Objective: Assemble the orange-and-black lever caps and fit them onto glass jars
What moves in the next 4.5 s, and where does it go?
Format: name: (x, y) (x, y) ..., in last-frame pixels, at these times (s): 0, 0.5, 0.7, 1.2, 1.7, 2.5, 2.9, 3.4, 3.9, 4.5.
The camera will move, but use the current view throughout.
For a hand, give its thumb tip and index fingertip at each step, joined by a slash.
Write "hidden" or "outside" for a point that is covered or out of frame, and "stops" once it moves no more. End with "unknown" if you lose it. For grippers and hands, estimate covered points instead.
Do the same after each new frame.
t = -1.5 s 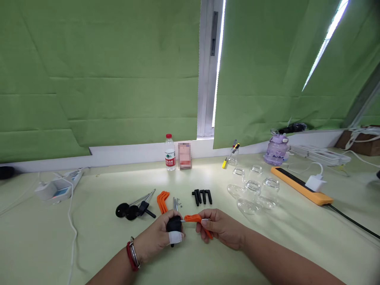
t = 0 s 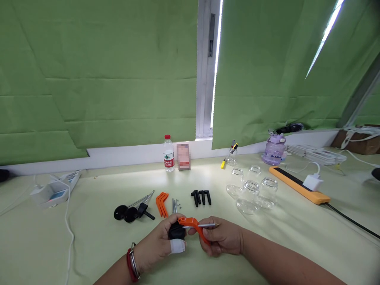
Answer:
black round cap with metal rod: (176, 231) (177, 232) (177, 233) (179, 236) (181, 242) (180, 239) (182, 237) (181, 239) (180, 240) (180, 253)
orange lever: (194, 224) (195, 225) (195, 226) (192, 229) (191, 234) (190, 230) (191, 228) (190, 230) (190, 231) (193, 249)
left hand: (186, 249)/(189, 228) (187, 250)/(190, 228) (187, 249)/(190, 225) (189, 251)/(191, 230) (179, 220)/(192, 227) (182, 219)/(190, 219) (178, 215)/(192, 218) (175, 213)/(196, 235) (182, 222)/(192, 238) (185, 237)/(187, 248)
right hand: (203, 230)/(189, 233) (205, 230)/(190, 234) (205, 231)/(191, 237) (200, 233)/(197, 250) (199, 239)/(197, 254) (198, 233)/(184, 220) (199, 229)/(186, 220) (199, 232)/(185, 223) (200, 237)/(185, 223) (191, 221)/(182, 218)

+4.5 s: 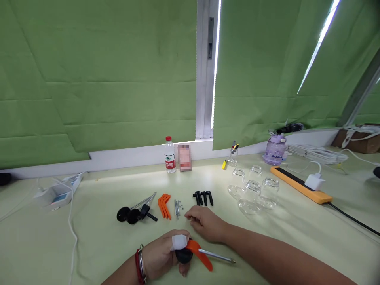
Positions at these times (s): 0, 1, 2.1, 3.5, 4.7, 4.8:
black round cap with metal rod: (184, 254) (184, 250) (182, 236) (183, 235) (182, 232) (182, 232)
orange lever: (197, 250) (196, 244) (193, 228) (193, 228) (188, 222) (187, 221)
long silver screw: (178, 208) hidden (182, 215) (181, 219) (178, 246) (179, 247)
left hand: (189, 238)/(191, 249) (185, 230)/(187, 248) (180, 220)/(186, 239) (178, 216)/(186, 239) (178, 215)/(190, 229) (177, 215)/(192, 225)
right hand: (193, 222)/(185, 219) (178, 218)/(178, 219) (182, 207)/(185, 204) (181, 211)/(182, 209) (181, 244)/(179, 231) (186, 250)/(178, 229)

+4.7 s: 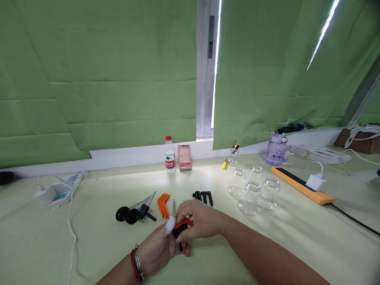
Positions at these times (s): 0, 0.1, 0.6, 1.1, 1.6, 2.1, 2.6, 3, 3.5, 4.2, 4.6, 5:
black round cap with metal rod: (180, 232) (181, 232) (185, 241) (186, 245) (181, 240) (175, 227) (169, 218) (165, 215) (161, 213) stops
orange lever: (186, 222) (185, 221) hidden hidden hidden (179, 219) (174, 207) (169, 205) (165, 202) stops
long silver screw: (176, 246) (177, 247) (189, 259) (195, 264) (189, 258) (182, 247) (177, 233) (174, 227) (171, 223) hidden hidden hidden
black plastic spout: (204, 197) (204, 197) (204, 197) (204, 197) (204, 197) (204, 197) (204, 197) (203, 194) (187, 210) (184, 214) stops
left hand: (176, 215)/(189, 229) (175, 214)/(191, 225) (187, 241)/(194, 228) (197, 255)/(199, 241) (194, 242)/(196, 225) (187, 229)/(188, 228) (177, 215)/(178, 215) (174, 211)/(176, 211) (169, 207)/(172, 205) (175, 221)/(170, 209) (172, 222)/(168, 209) (172, 220)/(169, 204)
right hand: (180, 244)/(177, 231) (184, 250)/(177, 229) (190, 257)/(180, 248) (188, 263)/(183, 254) (184, 245)/(176, 244) (184, 219)/(182, 208) (206, 197)/(208, 198) (207, 197)/(208, 197) (192, 214)/(193, 213) (185, 218)/(179, 217) stops

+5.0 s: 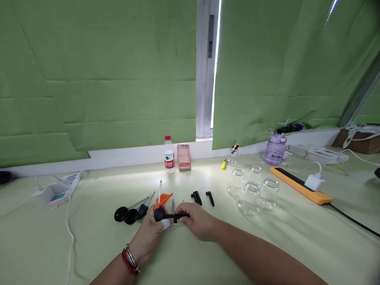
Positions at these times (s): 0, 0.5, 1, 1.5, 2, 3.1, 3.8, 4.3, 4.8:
black round cap with metal rod: (159, 215) (163, 217) (159, 209) (163, 205) (162, 206) (170, 213) (171, 215) (170, 217) (170, 223)
black plastic spout: (180, 215) (180, 220) (174, 221) (180, 232) (179, 235) (181, 247) (180, 248) (180, 246) (174, 239)
left hand: (170, 221)/(168, 205) (172, 223)/(169, 206) (164, 214)/(159, 201) (179, 238)/(160, 196) (181, 238)/(162, 199) (184, 253)/(176, 203) (188, 265)/(174, 203) (185, 258)/(177, 203) (182, 250)/(174, 204)
right hand: (183, 220)/(176, 219) (183, 222)/(173, 221) (171, 227)/(170, 218) (172, 225)/(170, 220) (173, 227)/(170, 220) (172, 236)/(166, 203) (174, 232)/(167, 205) (173, 231)/(166, 206) (182, 206)/(178, 199)

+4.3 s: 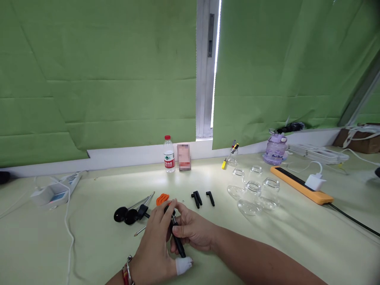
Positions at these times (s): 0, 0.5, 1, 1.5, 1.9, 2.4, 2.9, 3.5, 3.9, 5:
black round cap with metal rod: (170, 217) (170, 223) (172, 227) (179, 243) (177, 246) (174, 246) (175, 248) stops
black plastic spout: (180, 246) (175, 239) (177, 242) hidden hidden hidden hidden hidden hidden hidden
small metal nut: hidden (182, 209) hidden hidden hidden (181, 212) (176, 237) stops
left hand: (185, 259)/(177, 203) (183, 251)/(174, 204) (185, 255)/(177, 209) (176, 245)/(181, 222) (175, 235)/(182, 226) (173, 228)/(180, 227) (175, 230)/(180, 231) (175, 233)/(180, 233) (176, 233)/(181, 231) (174, 232)/(182, 230)
right hand: (174, 231)/(166, 206) (183, 206)/(179, 199) (184, 212)/(181, 214) (185, 212)/(182, 214) (188, 216)/(187, 218) (182, 217)/(180, 215) (177, 243)/(173, 237) (180, 255)/(176, 237) (182, 252)/(176, 236) (181, 249)/(175, 236)

